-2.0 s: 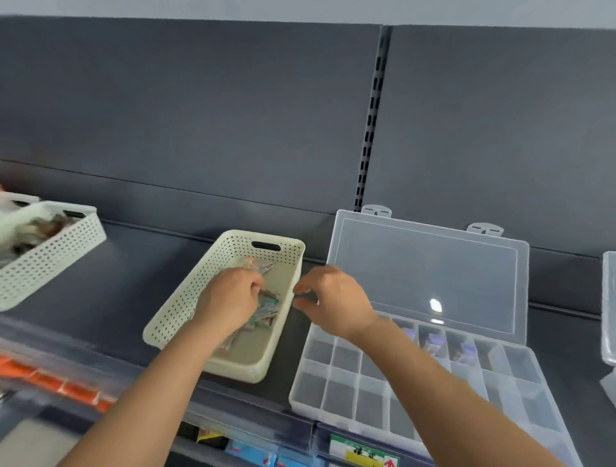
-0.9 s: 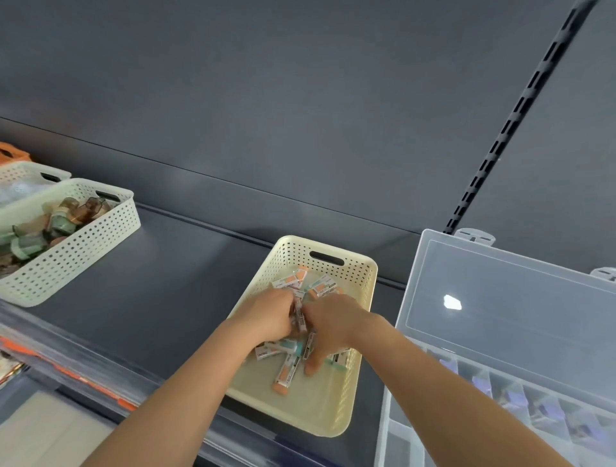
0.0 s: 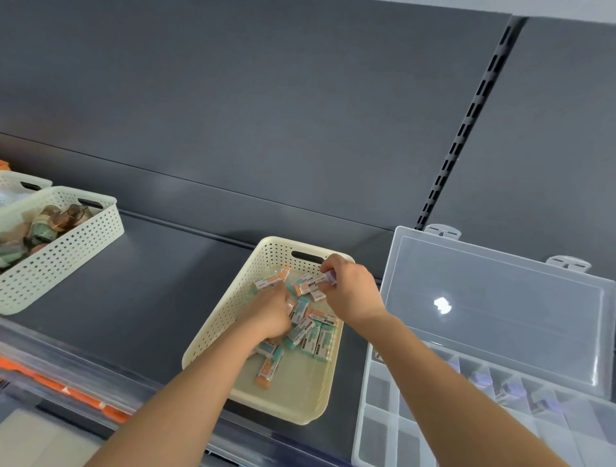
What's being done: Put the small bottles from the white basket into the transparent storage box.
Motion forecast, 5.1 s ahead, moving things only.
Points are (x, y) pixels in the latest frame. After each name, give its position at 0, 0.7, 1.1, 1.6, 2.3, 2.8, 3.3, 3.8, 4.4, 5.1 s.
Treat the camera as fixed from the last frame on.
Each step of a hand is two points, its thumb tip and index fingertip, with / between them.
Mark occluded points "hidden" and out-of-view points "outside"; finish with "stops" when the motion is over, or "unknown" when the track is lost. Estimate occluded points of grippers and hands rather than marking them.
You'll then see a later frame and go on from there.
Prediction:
small bottle with purple cap: (324, 279) (374, 297) (474, 331) (598, 397) (575, 412) stops
small bottle with orange cap: (306, 286) (408, 328) (489, 361) outside outside outside outside stops
left hand: (278, 318)/(289, 297) (381, 321)/(381, 299) (477, 349)/(469, 336) (600, 391)/(613, 383) (590, 404)/(586, 399) (590, 403)/(588, 390) (503, 342)/(497, 333) (294, 302)/(304, 295) (268, 278)/(281, 273) (374, 322)/(377, 324)
right hand: (326, 279)/(322, 267) (369, 304)/(392, 301) (479, 343)/(502, 347) outside outside/(608, 416) (606, 418)/(604, 397) (534, 357)/(525, 337) (349, 313)/(342, 299) (312, 295)/(302, 285) (402, 318)/(403, 317)

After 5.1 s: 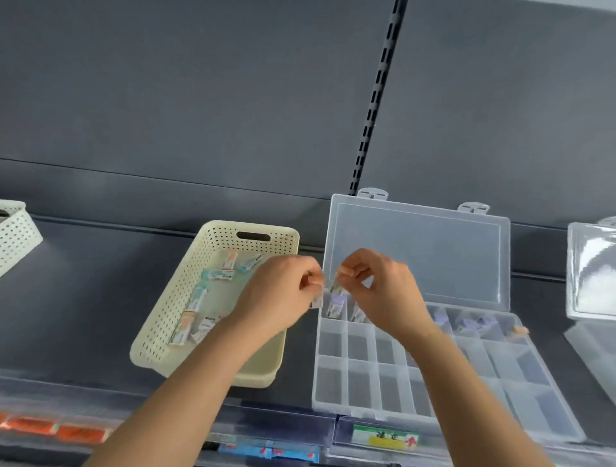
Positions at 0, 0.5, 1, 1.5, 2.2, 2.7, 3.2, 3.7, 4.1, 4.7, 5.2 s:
small bottle with orange cap: (316, 299) (340, 339) (332, 345) stops
small bottle with orange cap: (339, 282) (364, 346) stops
small bottle with orange cap: (183, 328) (183, 328) (183, 328) (183, 328) hidden hidden (218, 317) (348, 309) (401, 343) (395, 352) (392, 353)
small bottle with orange cap: hidden hidden hidden hidden hidden (251, 276) (264, 284) (382, 302) (427, 343) (422, 357) (423, 356)
left hand: (317, 282)/(320, 283) (345, 317)/(347, 320) (340, 328)/(338, 329) (293, 291)/(294, 292) (199, 316)/(207, 312) (195, 324)/(207, 316) (220, 314)/(225, 305) (354, 302)/(360, 293) (412, 322)/(413, 326) (407, 336)/(409, 335) (341, 298)/(340, 290)
right hand: (342, 274)/(342, 273) (360, 330)/(357, 326) (356, 338)/(355, 331) (322, 306)/(323, 308) (270, 280)/(265, 279) (248, 271)/(251, 273) (261, 274)/(258, 268) (383, 296)/(386, 295) (432, 334)/(430, 332) (421, 349)/(417, 340) (366, 315)/(366, 310)

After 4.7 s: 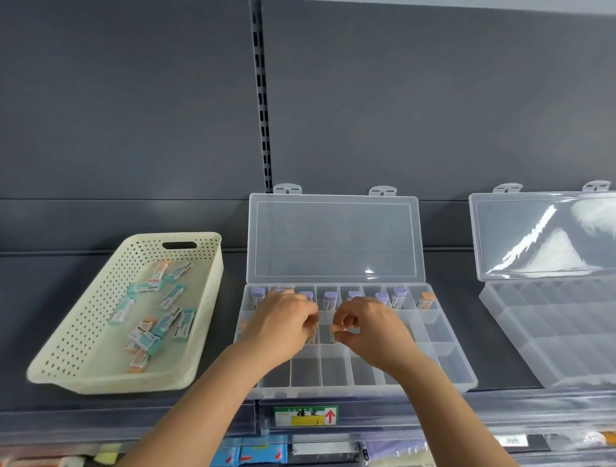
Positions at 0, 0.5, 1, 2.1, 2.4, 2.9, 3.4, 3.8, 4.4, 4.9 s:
small bottle with orange cap: (141, 333) (141, 333) (139, 334) (181, 270) (276, 279) (326, 309) (366, 333) stops
small bottle with orange cap: (139, 361) (139, 361) (139, 360) (208, 283) (311, 280) (390, 324) (386, 332) stops
left hand: (317, 315)/(321, 315) (245, 287)/(246, 280) (121, 323)/(154, 303) (189, 261)/(194, 256) (279, 269)/(287, 266) (373, 302)/(375, 307) (369, 319)/(369, 314) (335, 288)/(332, 286) (142, 284)/(157, 272) (145, 276)/(160, 274)
right hand: (332, 326)/(330, 319) (271, 300)/(274, 297) (145, 352)/(127, 360) (211, 277)/(206, 271) (312, 277)/(308, 268) (390, 315)/(386, 313) (381, 326)/(377, 317) (355, 293)/(351, 288) (192, 273)/(188, 268) (210, 275)/(210, 274)

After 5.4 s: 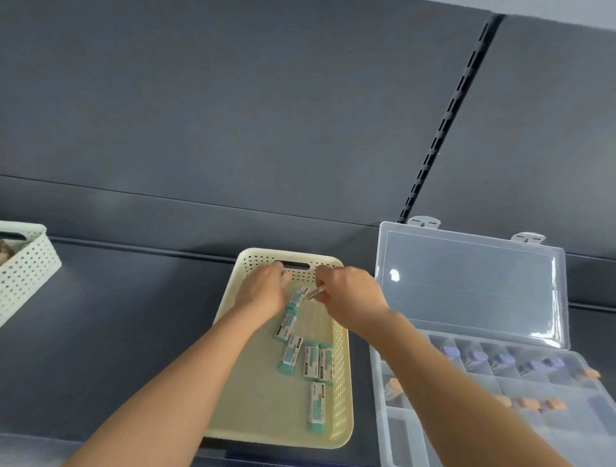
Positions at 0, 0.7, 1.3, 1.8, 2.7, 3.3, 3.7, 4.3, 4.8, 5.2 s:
small bottle with orange cap: (287, 272) (493, 338) (610, 403) (585, 418) (583, 415) stops
small bottle with orange cap: (316, 292) (516, 347) outside (610, 420) stops
small bottle with teal cap: (291, 353) hidden hidden hidden hidden (281, 357) (290, 344) (417, 406) (401, 433) (399, 434)
small bottle with teal cap: (311, 360) hidden hidden hidden hidden hidden (311, 355) (456, 414) (446, 447) (455, 448)
left hand: (272, 284)/(282, 277) (489, 331)/(500, 328) outside/(614, 397) (588, 401)/(584, 392) (407, 344)/(407, 328) (287, 360)/(274, 357) (282, 347)/(283, 341) (425, 400)/(428, 392) (413, 424)/(416, 419) (422, 431)/(419, 405)
right hand: (318, 287)/(321, 281) (524, 342)/(519, 342) outside (611, 407)/(597, 396) (463, 353)/(446, 334) (309, 370)/(319, 342) (305, 351)/(307, 329) (449, 406)/(450, 393) (436, 441)/(438, 432) (433, 444)/(436, 422)

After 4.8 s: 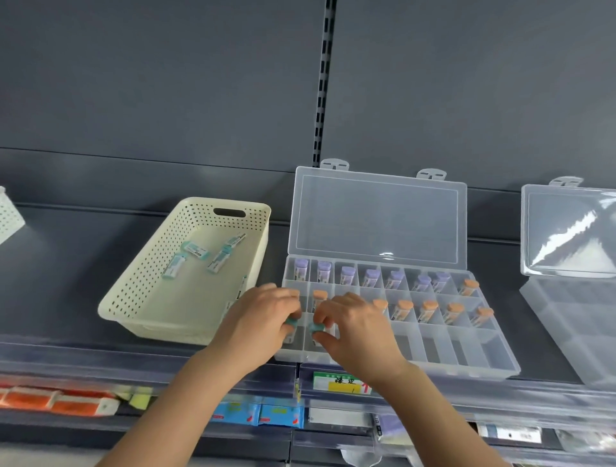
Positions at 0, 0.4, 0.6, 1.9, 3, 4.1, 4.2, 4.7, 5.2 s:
small bottle with teal cap: (174, 266) (174, 266) (174, 266) hidden (331, 299) (348, 337) stops
small bottle with teal cap: (219, 260) (219, 260) (219, 260) (215, 262) (362, 293) (377, 343) stops
small bottle with teal cap: (223, 315) (223, 315) (223, 315) (223, 315) (223, 315) (223, 315) (223, 315) (223, 315) (217, 329)
left hand: (296, 320)/(300, 316) (300, 323)/(304, 306) (283, 299)/(280, 291) (154, 287)/(168, 286) (336, 301)/(343, 295) (361, 327)/(363, 316) (362, 322)/(359, 306) (198, 253)/(217, 246) (182, 258)/(194, 255)
right hand: (313, 330)/(316, 324) (306, 330)/(314, 316) (286, 306)/(296, 300) (208, 263)/(213, 253) (364, 288)/(363, 277) (363, 334)/(365, 322) (357, 323)/(360, 315) (233, 275)/(233, 266) (215, 334)/(217, 306)

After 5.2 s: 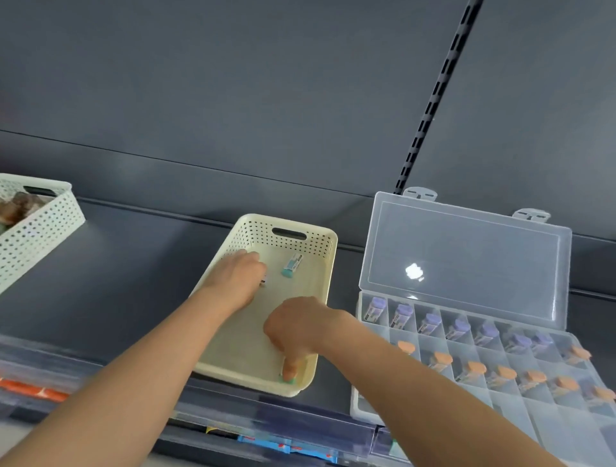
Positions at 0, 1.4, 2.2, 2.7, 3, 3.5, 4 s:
small bottle with teal cap: (262, 280) (528, 402) (512, 421) stops
small bottle with teal cap: (289, 373) (564, 390) (551, 434) stops
small bottle with teal cap: hidden hidden hidden hidden hidden (307, 336) (287, 298)
left hand: (244, 278)/(255, 275) (542, 401)/(541, 385) (526, 417)/(520, 397) (456, 354)/(449, 341) (313, 285)/(326, 277) (280, 275)/(302, 261) (282, 259)/(292, 261)
right hand: (284, 376)/(287, 343) (554, 385)/(560, 375) (544, 427)/(539, 414) (487, 357)/(478, 347) (370, 302)/(363, 296) (297, 338)/(311, 304) (284, 296)/(286, 280)

